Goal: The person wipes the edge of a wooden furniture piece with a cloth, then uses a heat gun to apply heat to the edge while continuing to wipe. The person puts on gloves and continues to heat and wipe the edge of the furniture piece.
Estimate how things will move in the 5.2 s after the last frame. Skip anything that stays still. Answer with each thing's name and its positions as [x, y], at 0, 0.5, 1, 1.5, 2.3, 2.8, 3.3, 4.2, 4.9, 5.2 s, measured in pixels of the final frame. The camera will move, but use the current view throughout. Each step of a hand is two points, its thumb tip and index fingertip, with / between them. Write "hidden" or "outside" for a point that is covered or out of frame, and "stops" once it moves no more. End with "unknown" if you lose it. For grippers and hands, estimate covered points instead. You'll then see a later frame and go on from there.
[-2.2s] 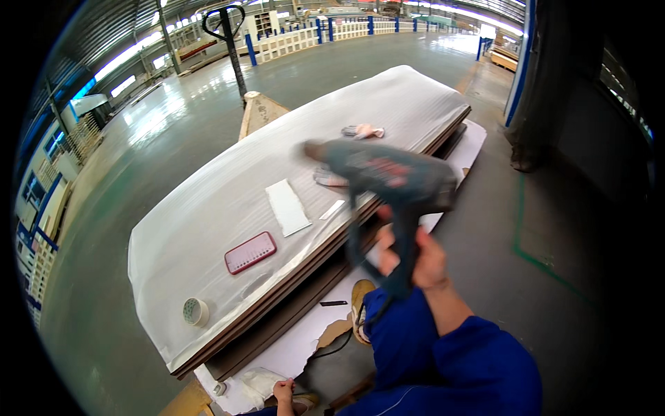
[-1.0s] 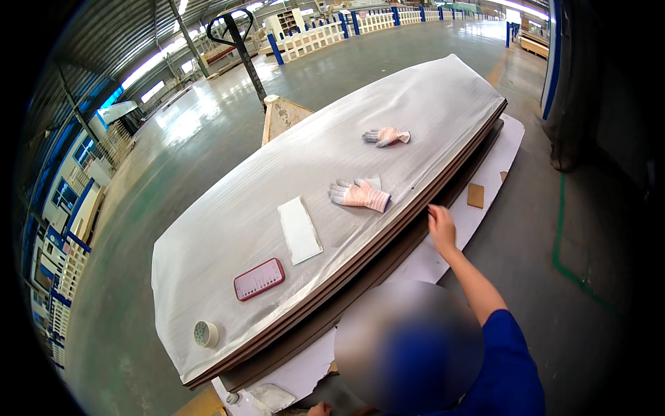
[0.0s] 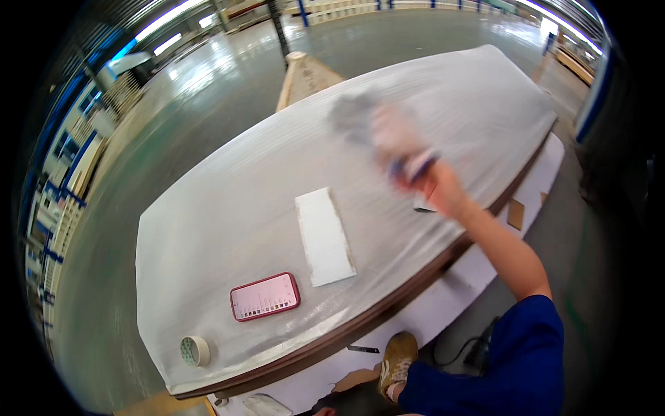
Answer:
pink striped work glove: [382, 135] outside outside outside outside outside outside outside outside outside
pink striped work glove: [400, 146] outside outside outside outside outside outside outside outside outside
left hand: [335, 410]/[334, 410] outside/[340, 409] outside outside outside outside outside outside [288, 409]/[289, 381] [335, 412]/[324, 395]
right hand: [431, 157]/[414, 156] outside outside outside outside outside outside outside outside outside

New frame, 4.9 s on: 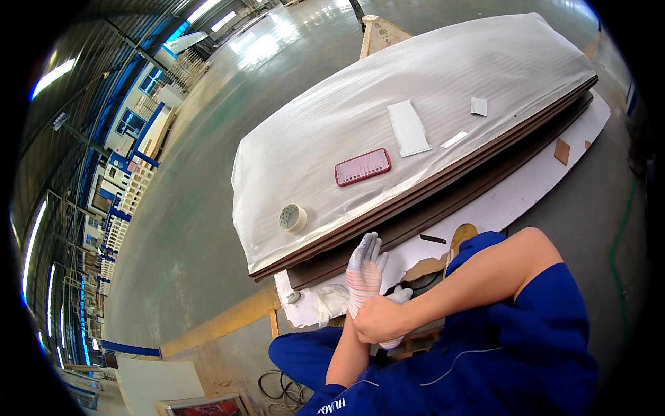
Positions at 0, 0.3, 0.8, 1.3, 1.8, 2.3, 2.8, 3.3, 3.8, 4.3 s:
pink striped work glove: [396, 312] [398, 292] [385, 308] [403, 316] [390, 291] [378, 299] hidden hidden hidden hidden
left hand: [369, 253]/[370, 234] [404, 278]/[396, 262] [397, 289]/[389, 277] [408, 289]/[401, 278] [442, 294]/[438, 282] [376, 280]/[375, 273] [399, 304]/[405, 304] [394, 305]/[401, 305] [382, 305]/[389, 306] [385, 294]/[392, 295]
right hand: [365, 332]/[369, 326] [362, 319]/[361, 307] [366, 300]/[364, 294] [370, 305]/[375, 308] [378, 319]/[374, 315] [330, 291]/[337, 288] outside outside unknown

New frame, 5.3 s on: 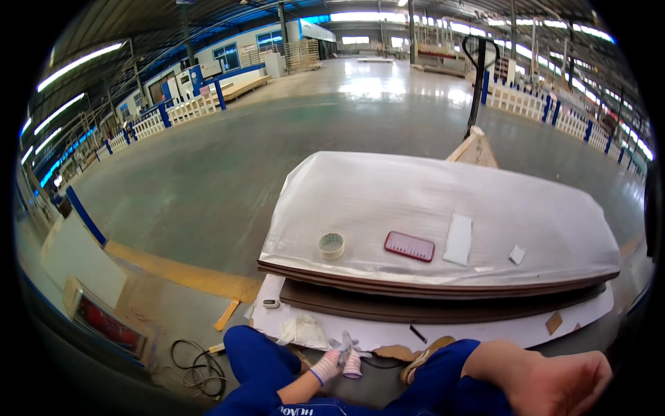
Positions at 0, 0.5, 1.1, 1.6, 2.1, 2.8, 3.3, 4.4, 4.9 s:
pink striped work glove: [351, 360] [355, 347] [341, 312] [353, 322] [360, 340] [350, 352] [366, 347] hidden hidden
left hand: [349, 342]/[357, 344] [354, 324]/[365, 323] [319, 288]/[324, 279] [317, 304]/[326, 293] [350, 349]/[340, 338] [357, 357]/[351, 354] [366, 381]/[360, 377] [360, 394]/[358, 389] [356, 404]/[362, 398]

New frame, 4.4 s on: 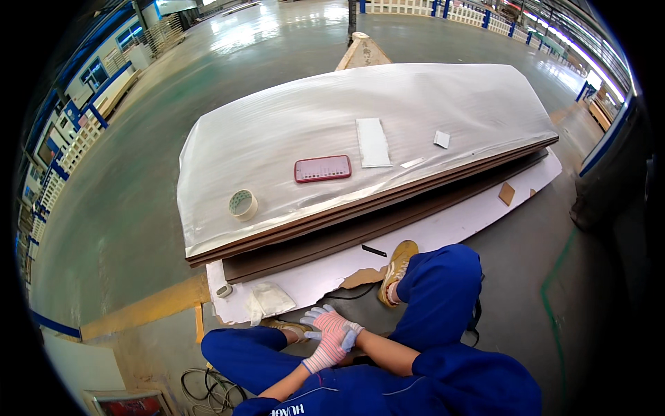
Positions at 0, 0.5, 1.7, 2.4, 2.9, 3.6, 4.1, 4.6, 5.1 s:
dark teal Bosch heat gun: hidden hidden hidden hidden hidden hidden hidden [476, 283] [463, 292]
white wiping cloth: [269, 302] [269, 302] [303, 299] [308, 295] [311, 311] [297, 309] [291, 315] [309, 321] [310, 320]
left hand: [351, 338]/[348, 334] [355, 349]/[356, 340] [290, 297]/[287, 281] [275, 302]/[284, 300] [301, 305]/[303, 306] [291, 307]/[284, 308] [268, 308]/[281, 301] [295, 307]/[301, 298] [300, 301]/[299, 295]
right hand: [309, 331]/[305, 320] [317, 334]/[319, 326] [325, 290]/[329, 268] [305, 304]/[315, 308] [313, 296]/[315, 293] [308, 312]/[309, 304] [310, 292]/[307, 291] [298, 319]/[294, 312] [469, 301]/[472, 297]

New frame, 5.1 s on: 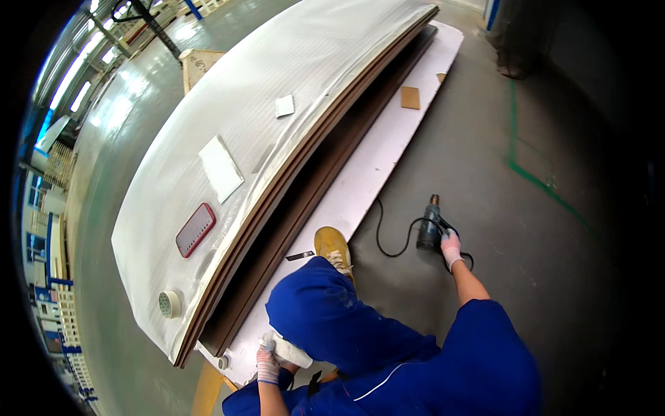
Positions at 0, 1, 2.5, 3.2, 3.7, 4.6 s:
dark teal Bosch heat gun: [431, 229] [430, 228] [137, 256] [158, 372] stops
white wiping cloth: [289, 352] [308, 363] [256, 349] [200, 373] [201, 374] [193, 358]
left hand: [273, 339]/[271, 332] [297, 355]/[298, 350] [243, 353]/[238, 348] [205, 374]/[199, 372] [205, 373]/[200, 372] [203, 365]/[199, 363]
right hand: [443, 234]/[445, 227] [439, 250]/[443, 242] [248, 272]/[221, 232] [165, 360]/[195, 366] [162, 366]/[187, 369] [177, 373]/[188, 368]

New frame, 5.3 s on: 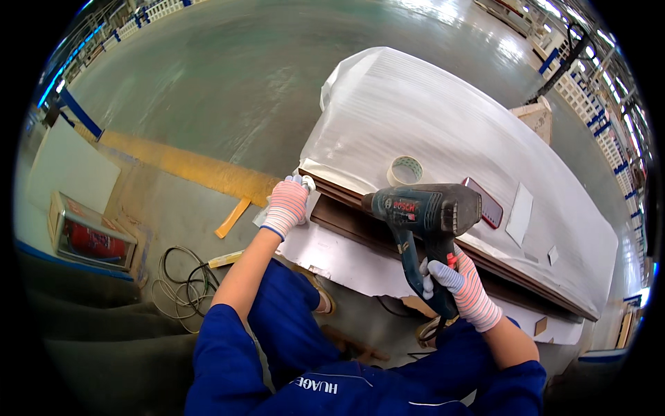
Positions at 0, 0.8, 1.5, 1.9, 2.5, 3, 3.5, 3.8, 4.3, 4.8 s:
dark teal Bosch heat gun: [424, 213] [466, 249] [494, 268] [510, 279] [530, 291] [547, 304] [541, 295] [527, 275] [468, 220] [397, 179]
white wiping cloth: [308, 185] [325, 194] [373, 215] [395, 226] [448, 251] [484, 270] [454, 254] [408, 232] [341, 201] [270, 188]
left hand: [299, 197]/[300, 192] [309, 187]/[308, 186] [358, 212]/[358, 210] [382, 222]/[381, 219] [437, 250]/[437, 247] [477, 267]/[477, 264] [441, 256]/[442, 251] [391, 233]/[392, 230] [320, 207]/[323, 203] [265, 204]/[265, 197]
right hand: [432, 265]/[428, 256] [470, 294]/[464, 286] [492, 313]/[488, 297] [507, 319]/[501, 313] [523, 329]/[518, 318] [538, 331]/[533, 329] [535, 327]/[526, 330] [522, 315]/[516, 313] [476, 268]/[469, 275] [408, 224]/[404, 236]

